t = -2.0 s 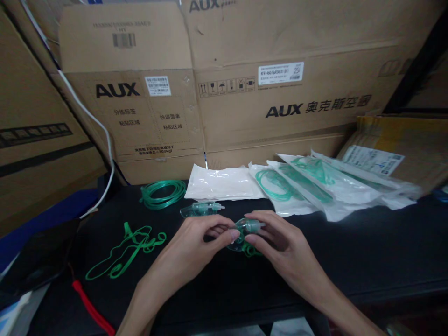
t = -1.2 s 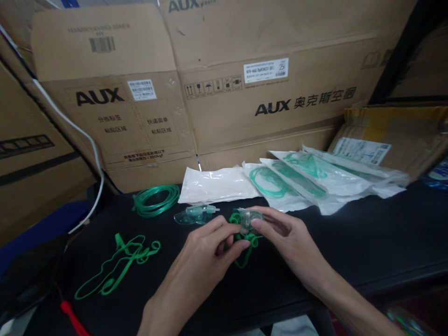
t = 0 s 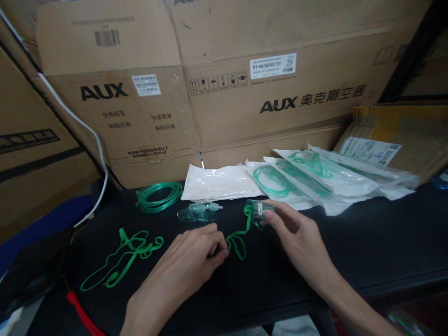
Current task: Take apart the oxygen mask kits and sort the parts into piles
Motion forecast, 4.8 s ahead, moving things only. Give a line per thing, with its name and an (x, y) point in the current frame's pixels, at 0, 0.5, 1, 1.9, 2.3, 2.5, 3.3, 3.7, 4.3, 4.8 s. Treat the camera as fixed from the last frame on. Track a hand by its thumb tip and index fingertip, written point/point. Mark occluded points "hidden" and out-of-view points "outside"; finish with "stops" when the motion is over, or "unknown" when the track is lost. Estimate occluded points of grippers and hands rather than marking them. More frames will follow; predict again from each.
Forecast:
clear green oxygen mask: (260, 213) (250, 229) (254, 227) (281, 221) (278, 246) (275, 249) (275, 253) (271, 258) (269, 255) (272, 262)
green elastic strap: (238, 239) (237, 244) (239, 241) (239, 246) (244, 257) (244, 257) (124, 281) (91, 305) stops
metal nose clip: (260, 209) (248, 235) (253, 232) (284, 219) (273, 247) (269, 248) (268, 250) (262, 259) stops
left hand: (225, 250)/(224, 259) (234, 229)/(239, 237) (237, 238)/(238, 246) (244, 255)/(243, 255) (248, 294)/(228, 222) (253, 291)/(230, 219) (140, 227)/(144, 223) (156, 232)/(159, 228) (262, 260)/(264, 251) (261, 263)/(260, 253)
right hand: (263, 212)/(258, 205) (251, 231)/(246, 218) (256, 226)/(250, 215) (285, 220)/(278, 213) (284, 246)/(274, 233) (279, 248)/(271, 235) (281, 254)/(272, 239) (278, 258)/(270, 240) (272, 263)/(263, 237) (267, 260)/(257, 247)

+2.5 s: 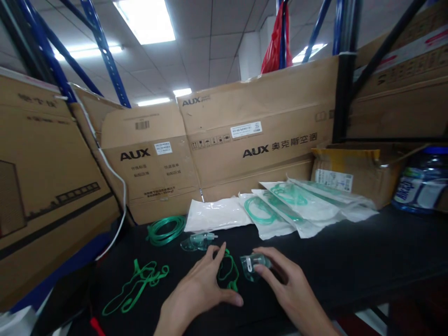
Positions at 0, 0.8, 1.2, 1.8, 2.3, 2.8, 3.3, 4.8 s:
clear green oxygen mask: (254, 266) (253, 280) (250, 285) (244, 281) (243, 287) (242, 272) (241, 283) (237, 291)
green elastic strap: (229, 271) (153, 280) (141, 282) stops
metal nose clip: (249, 264) (246, 262) (242, 269) (240, 269) (241, 268) (242, 256) (241, 258) (201, 256)
left hand: (240, 306)/(225, 245) (156, 252)/(158, 250) (168, 253)/(169, 253) (239, 271)/(244, 267) (239, 273)/(241, 268) (239, 265)/(235, 258) (241, 265)/(243, 270) (206, 264)/(206, 253)
right hand: (256, 264)/(252, 255) (255, 267)/(251, 257) (253, 270)/(249, 257) (248, 274)/(244, 256) (244, 272)/(239, 263) (245, 261)/(240, 251) (248, 267)/(239, 257) (242, 284)/(234, 271)

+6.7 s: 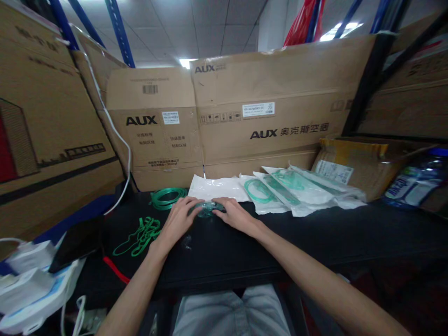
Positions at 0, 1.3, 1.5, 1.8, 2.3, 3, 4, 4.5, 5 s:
white plastic kit pouch: (301, 183) (300, 160) (266, 172) (219, 178) (213, 179) (214, 185) (209, 183) (216, 188) (219, 189)
coiled green tubing: hidden hidden hidden (223, 173) (212, 177) (217, 182) (301, 179) (287, 206) (245, 233)
clear green oxygen mask: hidden hidden hidden (221, 173) (213, 175) (215, 181) (279, 175) (268, 196) (229, 226)
green elastic strap: hidden hidden hidden hidden (211, 174) (211, 179) (280, 189) (275, 225) (239, 242)
left hand: (203, 208)/(206, 202) (219, 193)/(223, 184) (248, 190)/(241, 178) (216, 177)/(221, 177) (206, 190)/(203, 191) (205, 187)/(206, 188) (198, 176)/(200, 186) (213, 185)/(211, 180) (232, 188)/(225, 184)
right hand: (213, 212)/(209, 202) (306, 136)/(304, 142) (274, 147)/(271, 150) (237, 195)/(225, 193) (253, 176)/(252, 177) (241, 187)/(239, 185) (335, 174)/(332, 180) (323, 212)/(317, 203) (265, 224)/(259, 227)

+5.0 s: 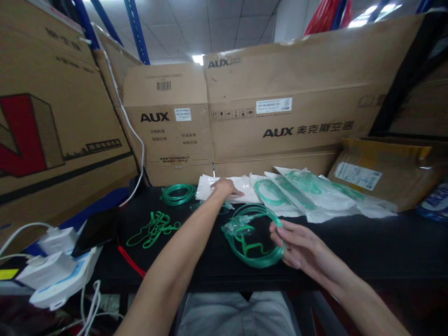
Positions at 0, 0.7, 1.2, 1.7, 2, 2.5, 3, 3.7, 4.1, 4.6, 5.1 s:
coiled green tubing: (255, 236) (254, 249) (254, 249) (254, 254) (254, 257) (254, 249) (256, 250) (282, 224) (259, 188) (266, 192) (257, 195)
clear green oxygen mask: (238, 227) (240, 230) (235, 235) (236, 240) (238, 243) (220, 234) (208, 224) (219, 226) (224, 229) stops
green elastic strap: (249, 245) (246, 244) (246, 244) (246, 244) (246, 244) (238, 232) (231, 225) (237, 232) (243, 234) stops
left hand: (242, 187)/(234, 182) (244, 234)/(246, 220) (244, 229)/(247, 234) (241, 238)/(244, 237) (238, 241)/(243, 235) (228, 228)/(230, 224) (212, 216)/(216, 215) (221, 220)/(223, 213) (244, 230)/(230, 202) (236, 209)/(235, 212) (233, 190)/(236, 184)
right hand: (278, 229)/(270, 231) (255, 229)/(243, 225) (252, 239)/(240, 234) (252, 239)/(242, 236) (258, 239)/(245, 244) (255, 233)/(251, 218) (271, 238)/(264, 229) (284, 201)/(281, 203) (274, 171)/(276, 185) (285, 179)/(285, 194) (277, 184)/(267, 190)

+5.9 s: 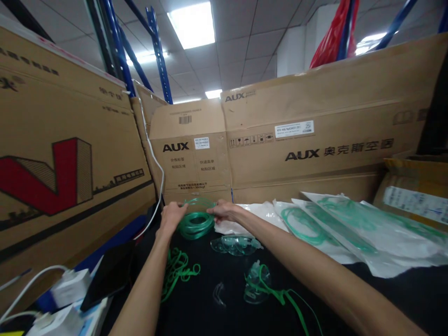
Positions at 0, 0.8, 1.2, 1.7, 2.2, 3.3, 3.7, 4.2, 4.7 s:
clear green oxygen mask: (257, 283) (257, 283) (257, 282) (267, 275) (267, 241) (284, 242) (284, 248) (290, 245) (283, 253)
green elastic strap: (285, 298) (285, 298) (285, 298) (317, 325) (285, 286) (279, 269) (279, 274) (273, 271) (280, 288)
left hand: (189, 205)/(184, 207) (225, 234)/(227, 233) (248, 264)/(248, 272) (262, 278)/(260, 272) (250, 242)/(250, 240) (267, 265)/(270, 254) (267, 262)/(273, 264) (255, 245)/(256, 244) (271, 262)/(275, 269)
right hand: (203, 211)/(205, 211) (275, 258)/(273, 267) (263, 273)/(260, 267) (265, 269)/(267, 260) (276, 244)/(270, 240) (280, 249)/(282, 245) (277, 255)/(282, 253) (292, 250)/(286, 246) (283, 262)/(273, 240)

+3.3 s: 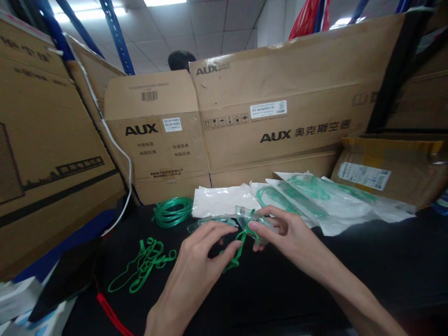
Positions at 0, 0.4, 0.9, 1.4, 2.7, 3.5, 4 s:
clear green oxygen mask: (251, 220) (250, 225) (255, 222) (249, 230) (285, 197) (247, 229) (239, 231)
green elastic strap: (239, 247) (239, 252) (231, 251) (236, 265) (247, 283) (148, 261) (144, 261)
left hand: (236, 243)/(239, 232) (235, 241)/(241, 241) (225, 226)/(227, 225) (239, 240)/(243, 246) (252, 259)/(258, 262) (155, 236)/(157, 226) (228, 223)/(240, 224)
right hand: (247, 227)/(250, 223) (243, 233)/(250, 230) (256, 227)/(253, 223) (247, 239)/(241, 220) (285, 201)/(284, 184) (251, 236)/(244, 216) (242, 238)/(229, 218)

